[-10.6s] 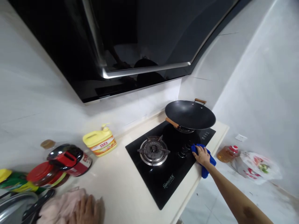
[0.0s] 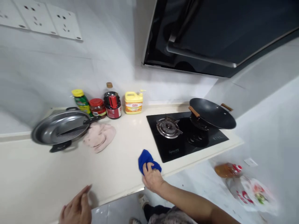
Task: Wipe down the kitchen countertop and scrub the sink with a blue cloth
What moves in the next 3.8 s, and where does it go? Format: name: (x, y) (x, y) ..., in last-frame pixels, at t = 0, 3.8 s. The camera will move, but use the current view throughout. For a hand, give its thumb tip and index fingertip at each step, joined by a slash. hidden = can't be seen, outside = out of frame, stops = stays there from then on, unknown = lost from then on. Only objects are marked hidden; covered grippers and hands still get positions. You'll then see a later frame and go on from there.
blue cloth: (148, 162) outside
right hand: (144, 178)/(144, 165) outside

